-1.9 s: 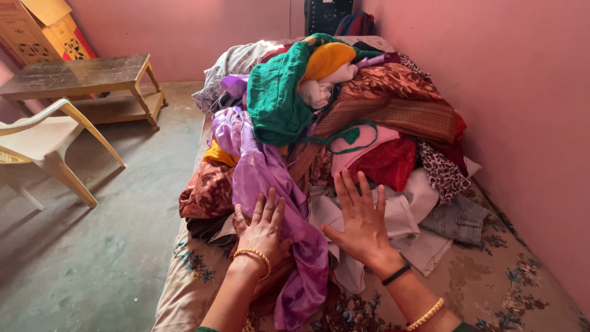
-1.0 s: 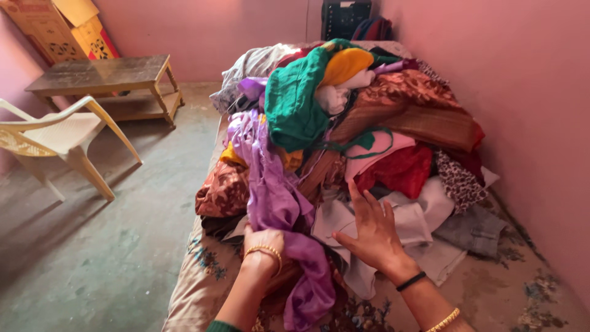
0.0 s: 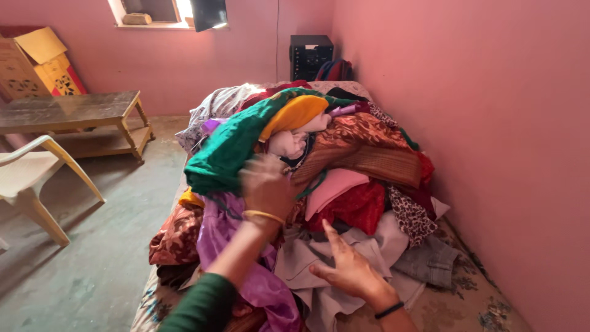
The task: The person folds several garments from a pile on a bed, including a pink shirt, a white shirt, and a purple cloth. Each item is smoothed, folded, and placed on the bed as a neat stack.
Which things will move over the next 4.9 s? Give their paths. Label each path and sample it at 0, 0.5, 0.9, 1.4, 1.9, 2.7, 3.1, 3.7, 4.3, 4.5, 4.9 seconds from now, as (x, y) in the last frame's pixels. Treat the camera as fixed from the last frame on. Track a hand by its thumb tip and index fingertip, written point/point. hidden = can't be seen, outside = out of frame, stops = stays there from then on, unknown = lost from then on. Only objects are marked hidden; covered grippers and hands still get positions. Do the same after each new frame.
pink shirt: (334, 187) (337, 166) (329, 227) (209, 321) (269, 300) (292, 305) outside outside outside outside outside
left hand: (282, 182)/(270, 169) (314, 169)/(314, 168) (275, 219)/(279, 222) (164, 232)/(195, 248) (197, 265)/(199, 257) (249, 270)/(248, 259) (259, 296)/(269, 286) (130, 280)/(123, 246) (74, 277)/(126, 263) (39, 309)/(112, 287) unknown
right hand: (312, 269)/(328, 221) (324, 258)/(336, 218) (351, 224)/(335, 215) (260, 304)/(252, 285) (291, 286)/(289, 281) (330, 278)/(319, 269) (340, 241)/(327, 233) (353, 264)/(344, 244) (272, 293)/(276, 263) outside/(254, 275) (357, 294)/(358, 299)

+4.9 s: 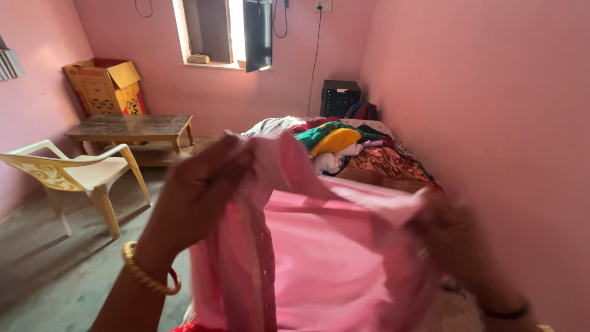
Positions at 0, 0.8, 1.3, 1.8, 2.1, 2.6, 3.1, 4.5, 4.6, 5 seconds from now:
pink shirt: (313, 244) (327, 186) (332, 213) (338, 215) (336, 211) (337, 210) (334, 243) (329, 229) (331, 229) (323, 233)
left hand: (241, 163)/(252, 147) (297, 190)/(291, 180) (292, 231)/(286, 224) (321, 198)/(316, 198) (314, 175)/(315, 168) (315, 160)/(309, 159) (311, 188)/(305, 186) (318, 179)/(311, 167) (321, 177)/(310, 167) (326, 177)/(324, 168)
right hand: (411, 213)/(408, 221) (357, 186)/(364, 186) (384, 232)/(386, 237) (390, 199)/(391, 199) (373, 185)/(373, 186) (365, 171)/(366, 172) (342, 199)/(334, 194) (361, 175)/(375, 182) (366, 182)/(374, 192) (369, 210)/(359, 209)

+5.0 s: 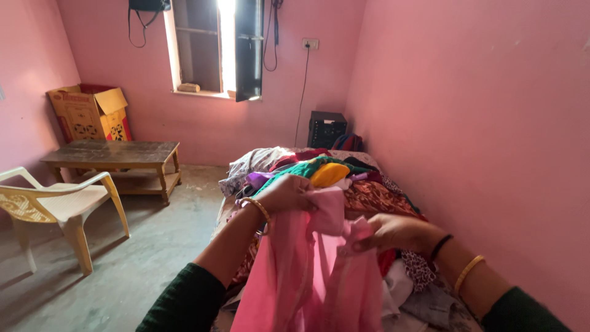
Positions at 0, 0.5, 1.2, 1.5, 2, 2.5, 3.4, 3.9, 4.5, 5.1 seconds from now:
pink shirt: (313, 267) (322, 240) (319, 244) (301, 296) (295, 317) (298, 315) (315, 327) (319, 330) stops
left hand: (315, 209)/(313, 200) (316, 168)/(311, 157) (290, 180)/(296, 190) (278, 239)/(275, 238) (288, 289)/(288, 279) (277, 285)/(272, 279) (306, 285)/(303, 283) (310, 284)/(308, 284) (320, 280)/(321, 279) (321, 286)/(320, 284)
right hand: (360, 243)/(350, 241) (349, 177)/(355, 164) (360, 184)/(348, 190) (317, 239)/(316, 243) (309, 284)/(307, 275) (316, 277)/(312, 272) (321, 283)/(316, 280) (323, 284)/(321, 280) (328, 283)/(326, 281) (329, 284)/(324, 282)

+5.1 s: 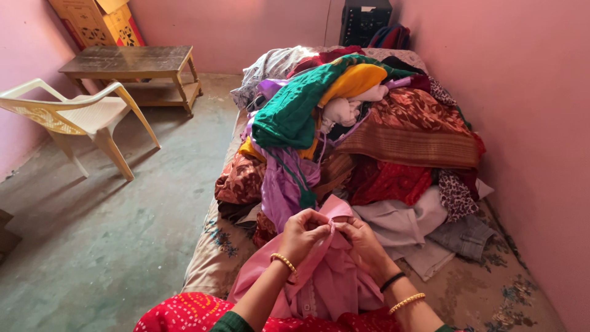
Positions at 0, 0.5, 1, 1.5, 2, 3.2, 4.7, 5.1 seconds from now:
left hand: (328, 226)/(327, 222) (328, 232)/(323, 230) (324, 236)/(324, 232) (323, 237)/(320, 234) (320, 230)/(316, 231) (303, 234)/(306, 232) (318, 236)/(318, 232) (314, 235)/(319, 233)
right hand: (338, 223)/(332, 220) (335, 228)/(329, 227) (333, 233)/(327, 231) (329, 237)/(323, 234) (330, 236)/(323, 231) (322, 234)/(317, 227) (328, 237)/(327, 232) (330, 236)/(327, 232)

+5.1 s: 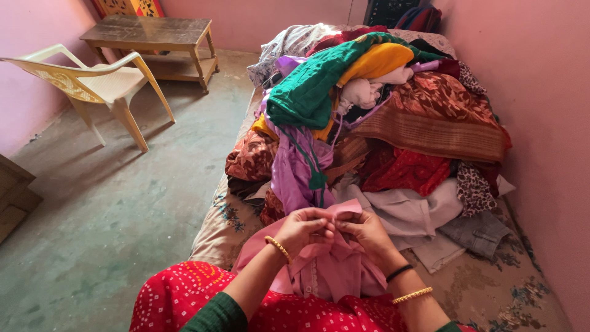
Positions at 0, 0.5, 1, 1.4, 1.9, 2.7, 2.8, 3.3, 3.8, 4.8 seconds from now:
pink shirt: (324, 258) (323, 260) (323, 260) (324, 259) (322, 256) (318, 260) (318, 260) (327, 255) (326, 247) (321, 244)
left hand: (324, 219)/(329, 218) (328, 220)/(328, 216) (327, 234)/(327, 227) (326, 234)/(324, 226) (326, 222)/(322, 220) (325, 223)/(322, 222) (321, 217)/(321, 217) (323, 215)/(320, 208) (326, 217)/(320, 207) (315, 220)/(312, 217)
right hand: (340, 222)/(337, 217) (340, 222)/(333, 217) (339, 227)/(338, 221) (334, 229)/(333, 211) (336, 220)/(340, 205) (329, 220)/(340, 204) (331, 218)/(342, 206) (356, 196)/(361, 194) (348, 218)/(342, 212) (327, 238)/(328, 231)

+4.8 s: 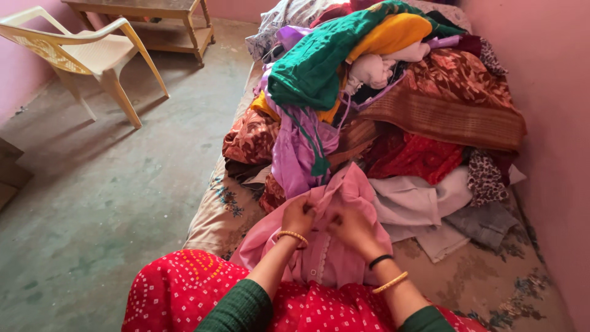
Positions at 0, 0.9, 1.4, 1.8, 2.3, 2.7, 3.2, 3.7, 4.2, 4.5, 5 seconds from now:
left hand: (315, 210)/(312, 206) (309, 228)/(303, 223) (304, 234)/(303, 229) (305, 245)/(298, 243) (309, 237)/(306, 234) (310, 239)/(307, 236) (310, 238)/(306, 235) (311, 239)/(310, 237) (314, 237)/(308, 235) (308, 236)/(313, 236) (293, 219)/(287, 203)
right hand: (327, 229)/(329, 222) (331, 238)/(337, 239) (334, 238)/(334, 238) (324, 241)/(324, 239) (320, 240)/(318, 240) (321, 240)/(321, 238) (321, 238)/(319, 235) (321, 239)/(322, 237) (318, 234)/(317, 234) (317, 235)/(316, 229) (349, 201)/(365, 171)

